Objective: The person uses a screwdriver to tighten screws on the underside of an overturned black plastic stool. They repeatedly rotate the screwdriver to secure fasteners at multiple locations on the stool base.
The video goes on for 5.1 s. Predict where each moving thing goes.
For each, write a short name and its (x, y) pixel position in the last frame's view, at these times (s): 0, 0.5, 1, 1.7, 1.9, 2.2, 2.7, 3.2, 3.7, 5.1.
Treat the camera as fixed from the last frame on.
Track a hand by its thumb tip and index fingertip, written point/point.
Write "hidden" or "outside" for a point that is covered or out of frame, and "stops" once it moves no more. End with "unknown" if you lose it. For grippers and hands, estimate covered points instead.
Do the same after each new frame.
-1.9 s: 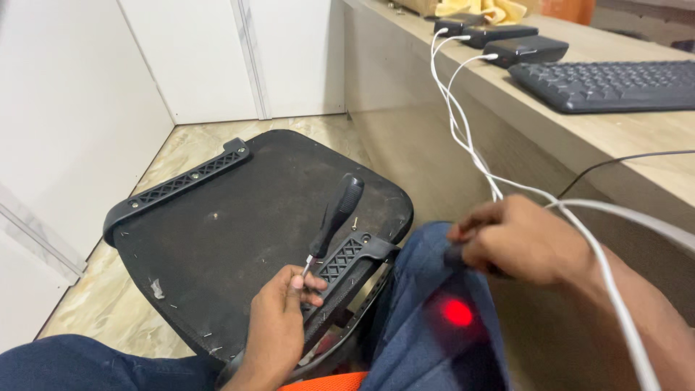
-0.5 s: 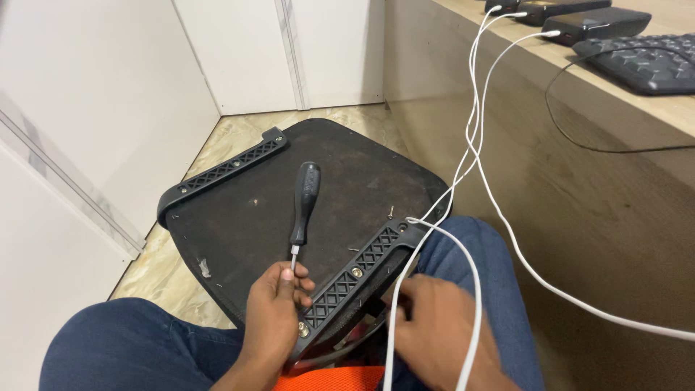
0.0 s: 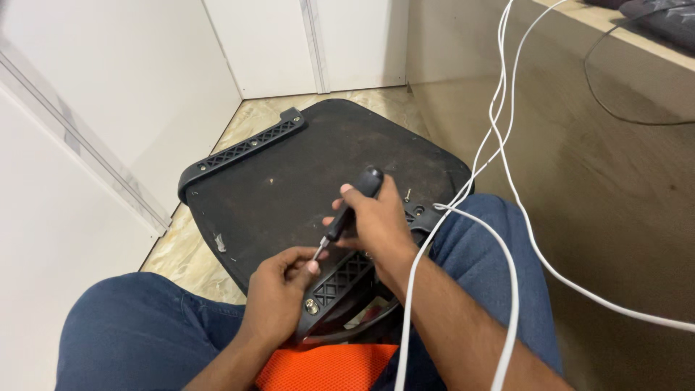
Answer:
black-handled screwdriver: (350, 209) (380, 195) (383, 218) (351, 240) (345, 248) (326, 249) (323, 254) (286, 237) (279, 231) (283, 230)
small metal screw: (311, 305) (325, 291) (320, 294) (316, 292) (315, 295) (311, 296) (318, 307) hidden hidden hidden
left hand: (314, 267)/(322, 257) (320, 299)/(320, 283) (312, 293)/(319, 286) (307, 292)/(316, 285) (309, 293)/(320, 285) (305, 294)/(318, 284) (304, 292)/(316, 284) (306, 295)/(316, 286) (307, 300)/(319, 300) (309, 289)/(316, 307)
right hand: (344, 185)/(354, 182) (374, 179)/(394, 159) (382, 210)/(400, 162) (353, 245)/(339, 190) (348, 254)/(330, 211) (332, 259)/(313, 217) (321, 263)/(304, 234) (284, 255)/(273, 232) (261, 246)/(272, 223) (257, 247)/(278, 190)

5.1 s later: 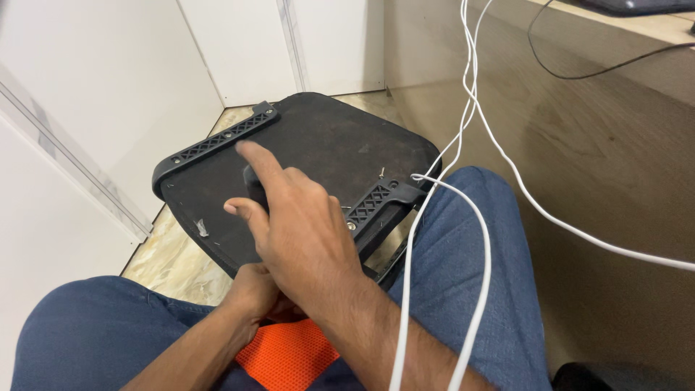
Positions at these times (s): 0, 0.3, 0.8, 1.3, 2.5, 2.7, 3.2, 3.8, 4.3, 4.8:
black-handled screwdriver: (255, 189) (240, 191) (237, 193) (248, 192) (267, 183) (265, 182) (264, 185) (260, 180) (252, 187) (253, 190)
left hand: (291, 272)/(298, 288) (301, 245)/(313, 273) (303, 262)/(301, 276) (296, 278)/(303, 286) (294, 270)/(301, 269) (292, 270)/(290, 277) (293, 268)/(287, 277) (294, 270)/(296, 279) (296, 270)/(294, 281) (300, 264)/(292, 271)
right hand: (228, 203)/(251, 151) (229, 202)/(229, 161) (244, 215)/(227, 173) (237, 211)/(238, 165) (264, 194)/(257, 150) (263, 195)/(256, 150) (257, 198)/(247, 153) (252, 194)/(238, 157) (234, 211)/(243, 157) (249, 207)/(240, 156)

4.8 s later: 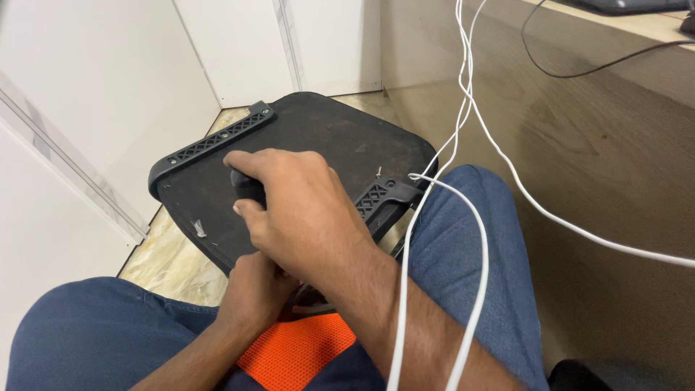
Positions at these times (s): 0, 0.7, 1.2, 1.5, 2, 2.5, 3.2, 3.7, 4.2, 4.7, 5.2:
black-handled screwdriver: (248, 190) (264, 188) (258, 188) (265, 189) (260, 187) (281, 185) (272, 184) (273, 181) (249, 185) (244, 188) (232, 190)
left hand: (296, 265)/(289, 272) (296, 270)/(290, 275) (304, 271)/(291, 275) (298, 269)/(294, 281) (303, 269)/(291, 276) (300, 274)/(294, 276) (298, 274)/(290, 272) (300, 274)/(287, 279) (297, 271)/(287, 287) (296, 274)/(288, 285) (293, 271)/(293, 275)
right hand: (244, 208)/(234, 156) (263, 197)/(239, 146) (242, 210)/(244, 155) (260, 196)/(236, 145) (240, 212)/(255, 160) (284, 195)/(262, 149) (262, 197)/(252, 160) (265, 194)/(252, 158) (240, 208)/(233, 167) (253, 206)/(224, 167) (245, 212)/(228, 167)

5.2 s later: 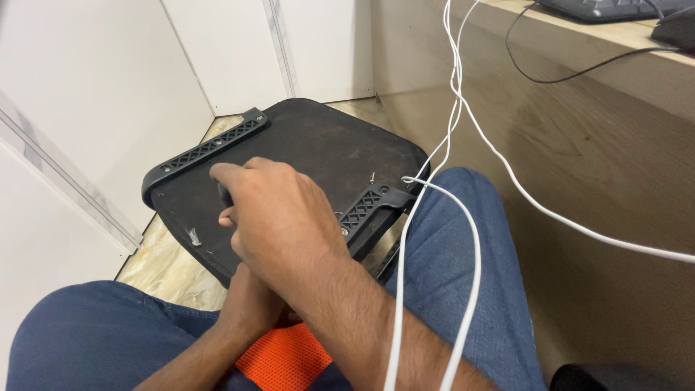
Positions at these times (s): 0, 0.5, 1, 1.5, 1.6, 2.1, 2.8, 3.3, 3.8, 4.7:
black-handled screwdriver: (226, 197) (256, 193) (255, 194) (255, 191) (252, 192) (243, 195) (244, 195) (252, 194) (252, 192) (262, 196)
right hand: (238, 218)/(221, 174) (241, 214)/(248, 164) (261, 204)/(244, 160) (242, 212)/(256, 169) (239, 211)/(247, 165) (237, 214)/(224, 167) (230, 218)/(236, 163) (252, 203)/(236, 161) (239, 213)/(255, 174) (247, 217)/(261, 175)

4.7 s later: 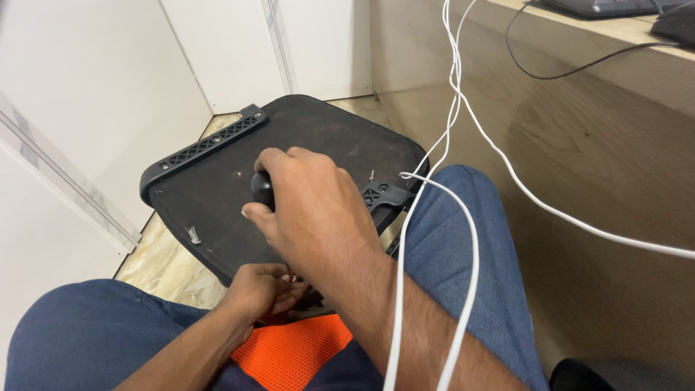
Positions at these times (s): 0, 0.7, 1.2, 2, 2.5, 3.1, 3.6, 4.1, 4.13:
black-handled screwdriver: (263, 192) (257, 191) (281, 193) (240, 208) (245, 200) (257, 196) (253, 190) (253, 197) (250, 198)
left hand: (286, 280)/(295, 272) (285, 276)/(299, 273) (285, 275)/(297, 271) (289, 276)/(298, 287) (286, 283)/(294, 293) (288, 278)/(305, 284) (295, 278)/(291, 295) (297, 268)/(282, 279) (297, 269)/(282, 278)
right hand: (247, 213)/(262, 171) (258, 206)/(250, 171) (264, 200)/(275, 164) (269, 236)/(230, 185) (237, 220)/(240, 170) (266, 208)/(240, 170) (247, 210)/(248, 164) (261, 211)/(240, 176) (256, 213)/(239, 177)

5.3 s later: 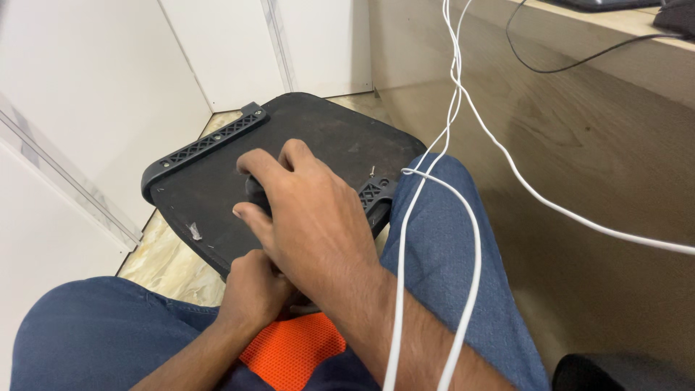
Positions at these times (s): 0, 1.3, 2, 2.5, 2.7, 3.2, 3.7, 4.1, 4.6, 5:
black-handled screwdriver: (256, 195) (251, 202) (262, 199) (267, 185) (252, 192) (244, 195) stops
left hand: (295, 268)/(285, 283) (291, 270)/(286, 282) (289, 260)/(279, 270) (298, 277)/(287, 279) (296, 270)/(278, 283) (292, 273)/(280, 280) (293, 274)/(282, 282) (291, 273)/(281, 283) (295, 283)/(283, 287) (293, 274)/(279, 275)
right hand: (239, 214)/(249, 170) (258, 224)/(239, 181) (259, 208)/(244, 162) (253, 203)/(260, 166) (252, 207)/(237, 165) (259, 212)/(232, 171) (253, 214)/(233, 175) (251, 216)/(231, 175) (267, 227)/(244, 183) (242, 220)/(244, 178)

